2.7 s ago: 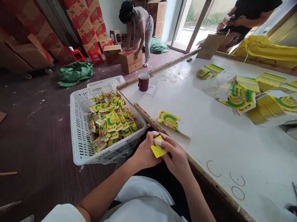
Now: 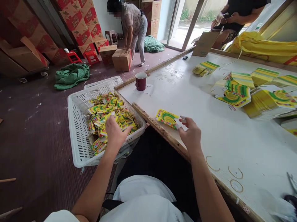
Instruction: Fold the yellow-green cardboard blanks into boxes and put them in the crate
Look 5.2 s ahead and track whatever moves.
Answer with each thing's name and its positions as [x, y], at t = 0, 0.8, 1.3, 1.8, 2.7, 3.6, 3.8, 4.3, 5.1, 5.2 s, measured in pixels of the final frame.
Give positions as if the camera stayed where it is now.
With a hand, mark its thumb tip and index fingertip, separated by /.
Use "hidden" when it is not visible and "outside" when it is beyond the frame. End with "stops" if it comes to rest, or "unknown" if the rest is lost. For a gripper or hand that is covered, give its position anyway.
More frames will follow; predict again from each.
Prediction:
yellow-green cardboard box: [169, 119] [151, 131] [150, 133] [152, 132] [166, 145] [157, 139] [158, 139] [119, 111] hidden hidden
yellow-green cardboard box: hidden [171, 118] [171, 118] [171, 118] [171, 118] [171, 118] [171, 118] [171, 118] [142, 133] [143, 134]
left hand: [132, 127]/[118, 114] [155, 131]/[162, 127] [147, 131]/[158, 127] unknown
right hand: [176, 125]/[178, 119] [161, 138]/[169, 129] [154, 143]/[162, 134] [152, 143]/[156, 134] [167, 139]/[169, 125] [165, 143]/[160, 132] [165, 146]/[159, 140] [175, 127]/[179, 119] [142, 154]/[148, 136] [144, 151]/[149, 137]

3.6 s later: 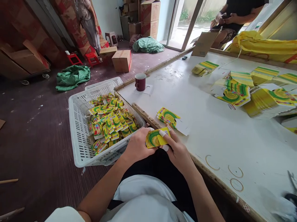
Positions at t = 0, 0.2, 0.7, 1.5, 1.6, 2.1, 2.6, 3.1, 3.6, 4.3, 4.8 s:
yellow-green cardboard box: [157, 138] [157, 139] [118, 112] hidden hidden hidden hidden hidden hidden hidden hidden
yellow-green cardboard box: [169, 118] [169, 118] [169, 118] [141, 132] [142, 133] [161, 133] [165, 146] [157, 145] [156, 141] [118, 119] hidden
yellow-green cardboard box: hidden hidden hidden [169, 119] [169, 119] [169, 119] [169, 119] [169, 119] [169, 119] [169, 118] [142, 134]
left hand: [157, 146]/[154, 133] [156, 148]/[155, 132] [137, 124]/[116, 112] [135, 121]/[143, 124] [136, 125]/[143, 127] [152, 134]/[143, 116] [165, 155]/[164, 136] [159, 148]/[160, 133] [155, 151]/[156, 137] [142, 132]/[134, 121] [136, 126]/[147, 123]
right hand: [164, 142]/[159, 132] [164, 145]/[159, 140] [175, 126]/[179, 118] [141, 153]/[148, 135] [143, 150]/[149, 137] [175, 137]/[167, 136] [163, 138]/[162, 126] [161, 145]/[154, 133] [162, 146]/[155, 141] [177, 127]/[175, 121] [151, 147]/[157, 137]

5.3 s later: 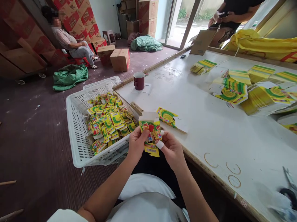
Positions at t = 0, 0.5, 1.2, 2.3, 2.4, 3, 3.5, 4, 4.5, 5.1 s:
yellow-green cardboard box: [150, 133] [158, 140] [159, 141] [128, 119] [111, 114] hidden hidden hidden hidden hidden
yellow-green cardboard box: [169, 118] [169, 118] [169, 118] [169, 118] [169, 118] [149, 129] [152, 136] [158, 139] [162, 148] [154, 139]
left hand: [150, 130]/[151, 130] [161, 152]/[156, 130] [159, 150]/[158, 136] [141, 128]/[128, 118] [132, 122]/[112, 113] [151, 138]/[150, 126] [149, 132]/[149, 131] [161, 152]/[155, 131] [162, 155]/[163, 140] [154, 147]/[151, 134]
right hand: [154, 140]/[155, 136] [162, 142]/[158, 137] [160, 144]/[157, 128] [167, 131]/[172, 117] [172, 124]/[175, 116] [156, 140]/[163, 126] [156, 141]/[156, 137] [163, 142]/[161, 136] [164, 141]/[159, 128] [159, 144]/[153, 135]

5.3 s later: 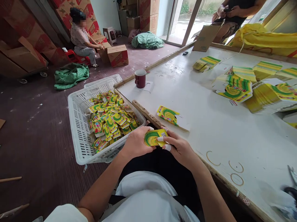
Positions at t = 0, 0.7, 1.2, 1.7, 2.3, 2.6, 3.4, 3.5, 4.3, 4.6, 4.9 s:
yellow-green cardboard box: [155, 138] [113, 114] hidden hidden hidden hidden hidden hidden hidden hidden hidden
yellow-green cardboard box: [169, 115] [168, 115] [145, 128] [153, 134] [160, 135] [162, 144] [155, 141] [158, 140] [108, 123] hidden hidden
yellow-green cardboard box: hidden hidden [169, 116] [169, 116] [169, 116] [169, 116] [169, 116] [169, 116] [168, 115] [169, 114] [144, 130]
left hand: [155, 146]/[154, 132] [138, 126]/[126, 116] [146, 129]/[151, 120] [151, 129]/[149, 126] [163, 147]/[157, 130] [160, 151]/[162, 135] [156, 150]/[155, 136] [157, 150]/[156, 135] [133, 124]/[118, 110] [154, 141]/[145, 124] [144, 126]/[150, 121]
right hand: [161, 143]/[156, 141] [174, 122]/[174, 116] [155, 139]/[162, 125] [159, 138]/[158, 136] [166, 136]/[178, 119] [161, 136]/[152, 126] [159, 146]/[154, 142] [159, 147]/[156, 141] [174, 121]/[175, 114] [174, 123]/[176, 115] [150, 142]/[154, 128]

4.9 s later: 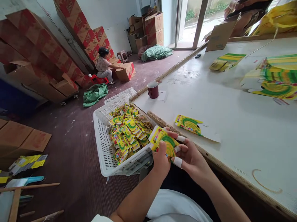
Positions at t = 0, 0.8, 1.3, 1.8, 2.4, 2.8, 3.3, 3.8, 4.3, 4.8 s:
yellow-green cardboard box: [165, 142] [180, 148] [189, 160] [180, 150] [179, 152] [133, 127] hidden hidden hidden hidden
yellow-green cardboard box: [191, 125] [191, 125] [191, 125] [191, 125] [191, 125] [189, 124] [165, 144] [174, 151] [177, 159] [180, 152]
left hand: [164, 139]/[170, 132] [188, 162]/[170, 130] [194, 171]/[187, 147] [174, 158]/[174, 142] [179, 162]/[178, 147] [152, 146]/[146, 135] [171, 149]/[171, 136] [173, 146]/[170, 142] [179, 202]/[180, 148] [185, 168]/[178, 147]
right hand: [172, 156]/[175, 139] [196, 154]/[184, 155] [186, 149]/[179, 138] [186, 154]/[180, 138] [181, 160]/[177, 155] [197, 132]/[195, 123] [175, 157]/[178, 142] [180, 155]/[182, 152] [197, 150]/[185, 155] [188, 156]/[188, 145]

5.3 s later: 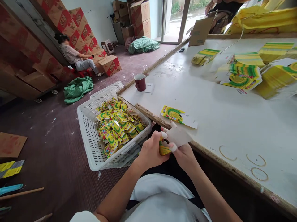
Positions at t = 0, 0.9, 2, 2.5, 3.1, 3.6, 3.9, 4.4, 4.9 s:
yellow-green cardboard box: [167, 144] [160, 137] hidden hidden hidden hidden hidden hidden hidden
yellow-green cardboard box: [174, 115] [174, 115] [148, 136] [161, 131] [168, 144] [164, 140] [161, 140] [155, 133] [118, 131]
left hand: [167, 150]/[164, 136] [160, 144]/[157, 131] [139, 127]/[149, 130] [146, 129]/[147, 124] [170, 152]/[166, 133] [163, 145]/[160, 130] [162, 148]/[159, 134] [152, 141]/[149, 129] [140, 136]/[139, 130]
right hand: [164, 142]/[159, 130] [163, 143]/[162, 133] [153, 153]/[158, 141] [174, 137]/[171, 137] [168, 135]/[161, 125] [170, 139]/[161, 128] [167, 143]/[159, 135] [167, 140]/[165, 126] [180, 123]/[177, 117]

